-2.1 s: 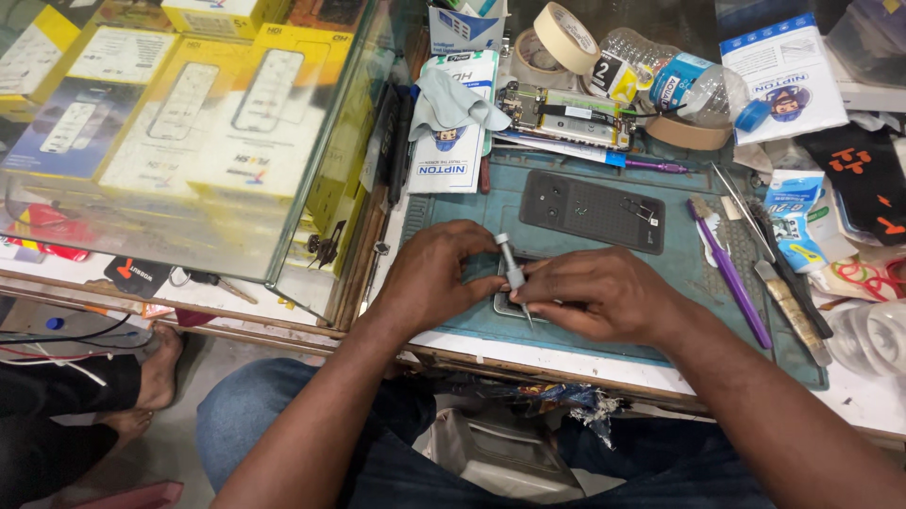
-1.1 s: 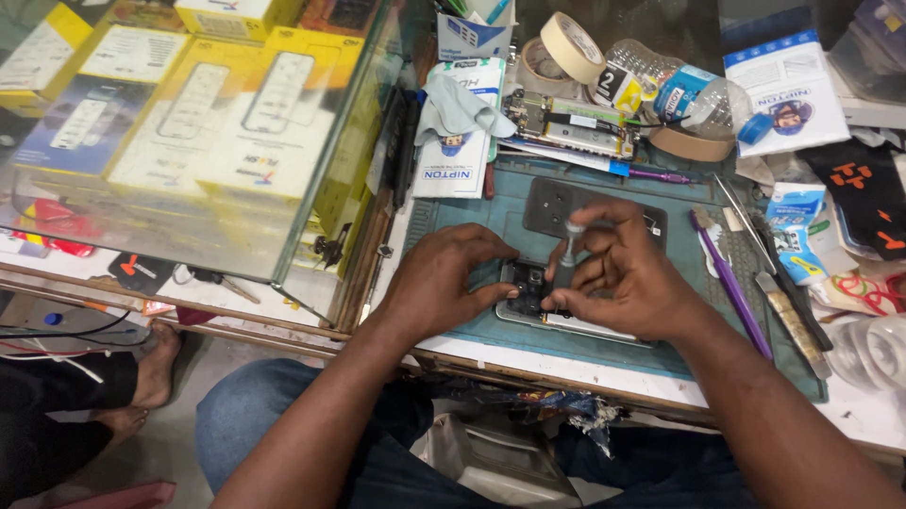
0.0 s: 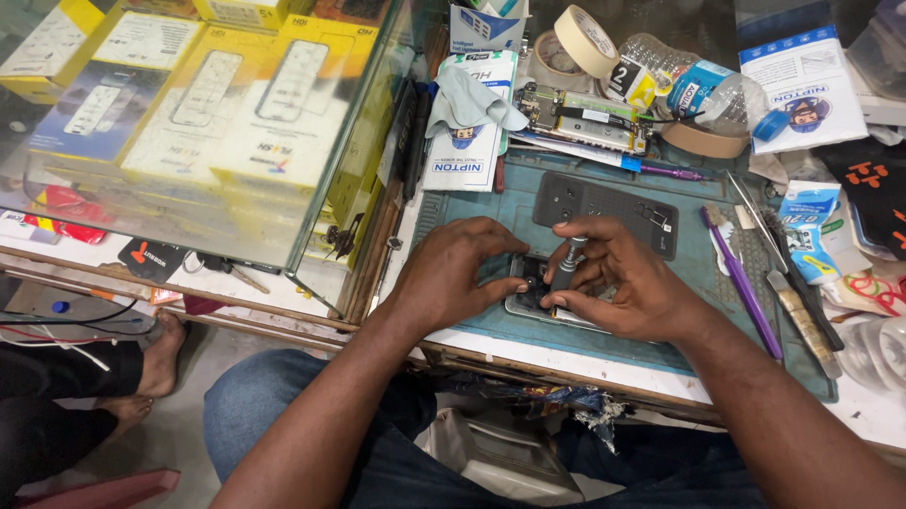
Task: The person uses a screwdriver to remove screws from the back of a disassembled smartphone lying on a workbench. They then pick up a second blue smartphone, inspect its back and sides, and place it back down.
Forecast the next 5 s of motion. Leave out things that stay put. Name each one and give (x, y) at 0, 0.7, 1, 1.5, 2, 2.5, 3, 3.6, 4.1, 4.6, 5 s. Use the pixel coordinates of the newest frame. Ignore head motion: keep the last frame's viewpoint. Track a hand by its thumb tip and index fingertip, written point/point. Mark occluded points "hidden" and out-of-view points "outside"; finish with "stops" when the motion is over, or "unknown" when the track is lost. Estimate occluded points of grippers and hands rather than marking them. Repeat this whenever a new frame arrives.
small gray screwdriver: (566, 269) (573, 284) (577, 288) (584, 275) (572, 288) (652, 207) (655, 169) (628, 199) (578, 238) stops
right hand: (563, 299)/(560, 227) (584, 293)/(572, 258) (583, 315)/(575, 262) (563, 307)/(554, 249) (565, 308)/(545, 265) (626, 222)/(663, 158) (636, 180)/(674, 130) (611, 211)/(648, 157) (572, 253)/(597, 211) stops

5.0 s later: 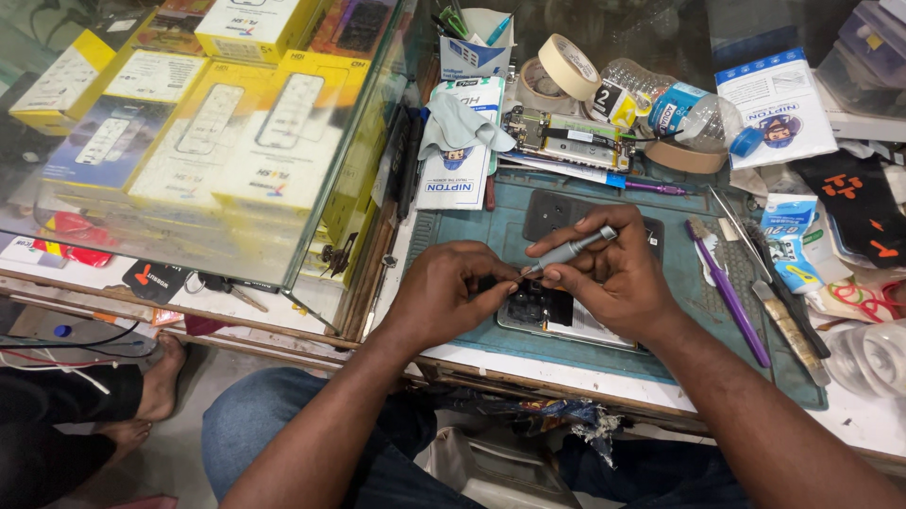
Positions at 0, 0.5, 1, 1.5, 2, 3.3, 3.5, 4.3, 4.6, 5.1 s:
small gray screwdriver: (563, 253) (556, 259) (566, 247) (550, 247) (535, 237) (537, 243) (539, 239) stops
left hand: (509, 294)/(513, 281) (508, 293)/(513, 281) (504, 301)/(499, 279) (498, 307)/(494, 281) (500, 305)/(494, 280) (501, 304)/(492, 278) (501, 303)/(492, 279) (503, 303)/(495, 280) (510, 376)/(497, 352) (173, 498)/outside
right hand: (558, 269)/(581, 229) (552, 276)/(571, 232) (555, 263)/(573, 211) (542, 265)/(551, 212) (535, 263)/(521, 196) (522, 259)/(506, 206) (528, 261)/(515, 196) (525, 261)/(510, 201) (522, 259)/(513, 206) (529, 257)/(518, 204)

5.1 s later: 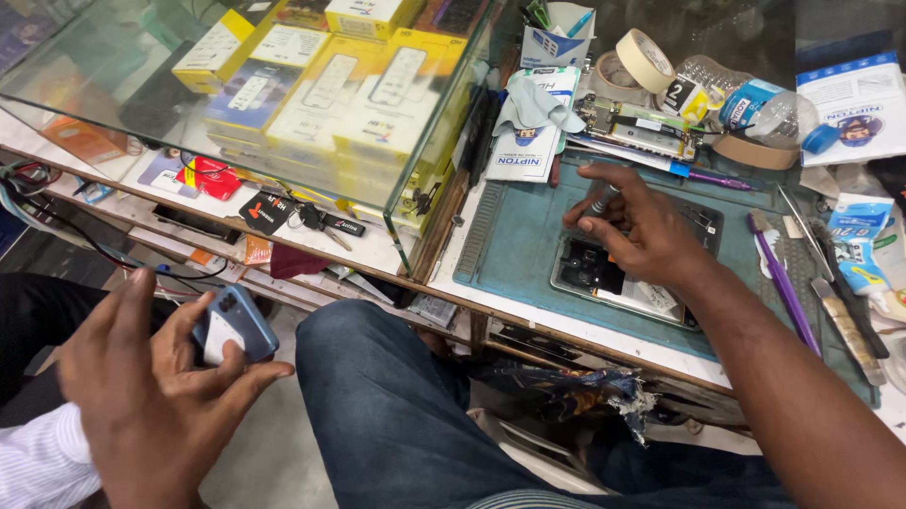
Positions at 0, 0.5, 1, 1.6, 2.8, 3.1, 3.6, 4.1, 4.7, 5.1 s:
small gray screwdriver: (599, 202) (600, 207) (598, 209) (603, 206) hidden hidden (657, 182) (649, 203) (635, 205) (631, 220)
blue smartphone: (234, 328) (246, 318) (237, 303) (219, 302) (555, 235) (569, 221) (548, 226) (542, 223) (552, 219) (549, 208)
left hand: (274, 370)/(169, 298) (279, 353)/(210, 286) (264, 339)/(215, 270) (252, 332)/(201, 259) (590, 257)/(545, 199) (595, 226)/(573, 181) (519, 179)/(578, 178) (507, 174)/(576, 168) (566, 180)/(559, 163) (510, 161)/(557, 157)
right hand: (588, 224)/(584, 172) (589, 223)/(587, 170) (587, 225)/(588, 171) (590, 228)/(589, 173) (593, 239)/(589, 183) (587, 237)/(591, 181) (643, 198)/(656, 127) (619, 200)/(607, 190) (608, 205)/(594, 203) (595, 217)/(591, 203)

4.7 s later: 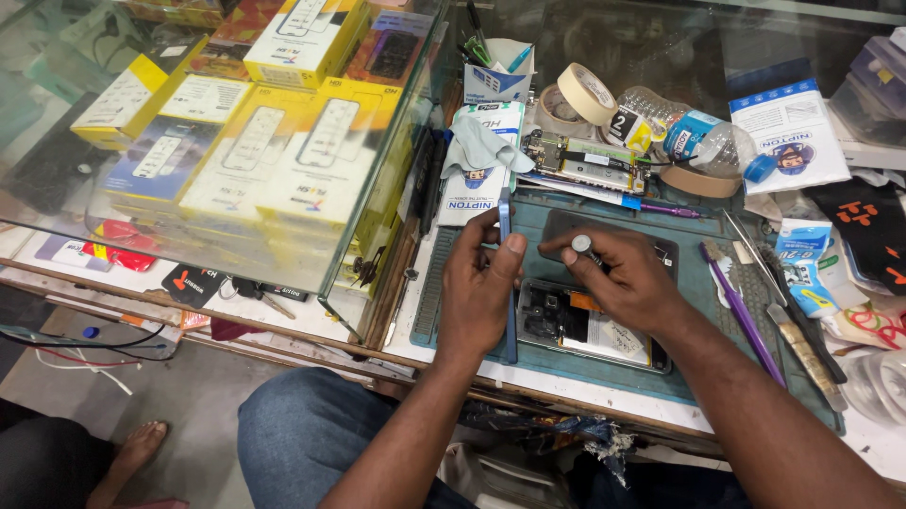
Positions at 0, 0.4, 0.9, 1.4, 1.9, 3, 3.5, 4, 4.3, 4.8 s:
small gray screwdriver: (589, 253) (587, 270) (596, 265) (603, 271) (608, 275) (641, 300) (644, 254) (677, 273) (686, 263) (672, 236)
blue smartphone: (507, 276) (504, 263) (506, 259) (506, 264) (510, 265) (495, 262) (523, 282) (572, 273) (587, 290) (559, 294)
left hand: (518, 240)/(510, 215) (458, 221)/(507, 207) (436, 222)/(523, 211) (440, 225)/(514, 202) (444, 226)/(526, 210) (424, 236)/(493, 206) (457, 236)/(536, 218) (589, 292)/(559, 219) (611, 313)/(565, 208) (578, 285)/(549, 207)
right hand: (563, 255)/(548, 252) (551, 270)/(545, 254) (556, 268)/(544, 241) (558, 280)/(543, 243) (563, 290)/(552, 250) (604, 307)/(579, 309) (605, 251)/(586, 224) (625, 266)/(615, 219) (636, 261)/(611, 222) (627, 226)/(604, 211)

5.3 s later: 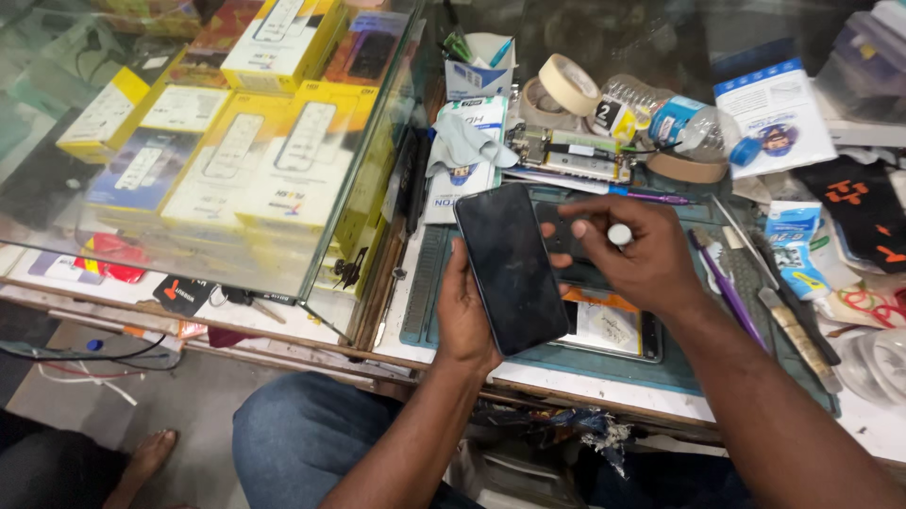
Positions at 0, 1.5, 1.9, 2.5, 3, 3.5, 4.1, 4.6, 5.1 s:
small gray screwdriver: (619, 238) (576, 267) (577, 267) (588, 256) (586, 253) (599, 244) (600, 250) (597, 258) (587, 268)
blue smartphone: (511, 269) (548, 271) (544, 265) (538, 246) (545, 247) (577, 250) (571, 249) (557, 252) (547, 262)
left hand: (454, 241)/(525, 218) (491, 220)/(492, 194) (496, 226)/(495, 186) (480, 225)/(497, 176) (478, 233)/(497, 178) (523, 251)/(464, 176) (550, 285)/(503, 192) (528, 252)/(487, 196) (524, 258)/(496, 198)
right hand: (576, 229)/(569, 213) (589, 310)/(533, 253) (577, 320)/(534, 242) (555, 307)/(547, 209) (558, 308)/(552, 209) (623, 287)/(549, 232) (606, 295)/(552, 226) (587, 301)/(546, 223) (576, 316)/(537, 226)

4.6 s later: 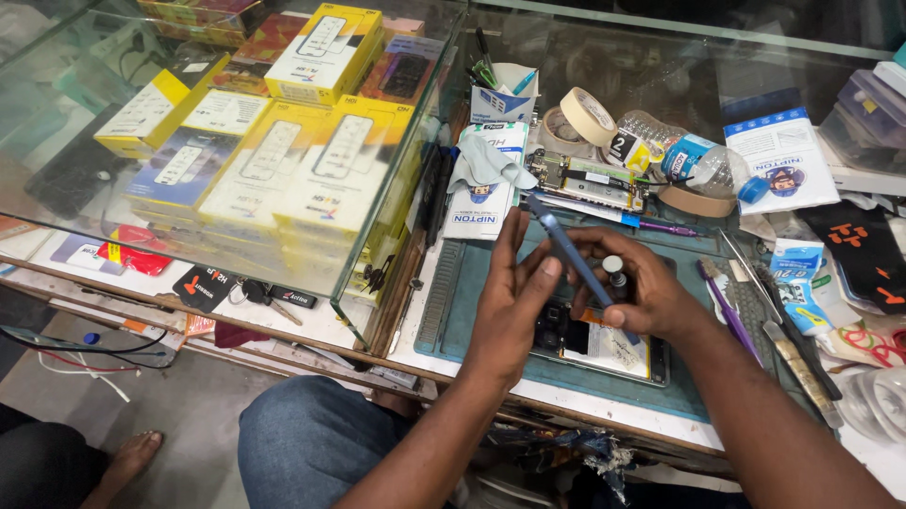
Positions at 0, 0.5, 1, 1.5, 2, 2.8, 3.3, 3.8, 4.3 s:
small gray screwdriver: (616, 274) (605, 283) (616, 270) (625, 258) (634, 256) (623, 264) (637, 249) (636, 250) (630, 255)
blue smartphone: (578, 266) (567, 275) (600, 255) (595, 260) (600, 258) (587, 263) (597, 241) stops
left hand: (552, 263)/(511, 208) (548, 268)/(521, 211) (563, 268)/(515, 189) (576, 254)/(534, 197) (542, 256)/(515, 210) (551, 257)/(516, 212) (557, 295)/(454, 211) (572, 322)/(486, 223) (605, 341)/(555, 225)
right hand: (607, 315)/(566, 238) (595, 328)/(557, 241) (657, 284)/(570, 255) (645, 284)/(572, 266) (652, 287)/(570, 256) (628, 294)/(567, 262) (627, 273)/(578, 238) (629, 280)/(577, 238) (626, 286)/(577, 235)

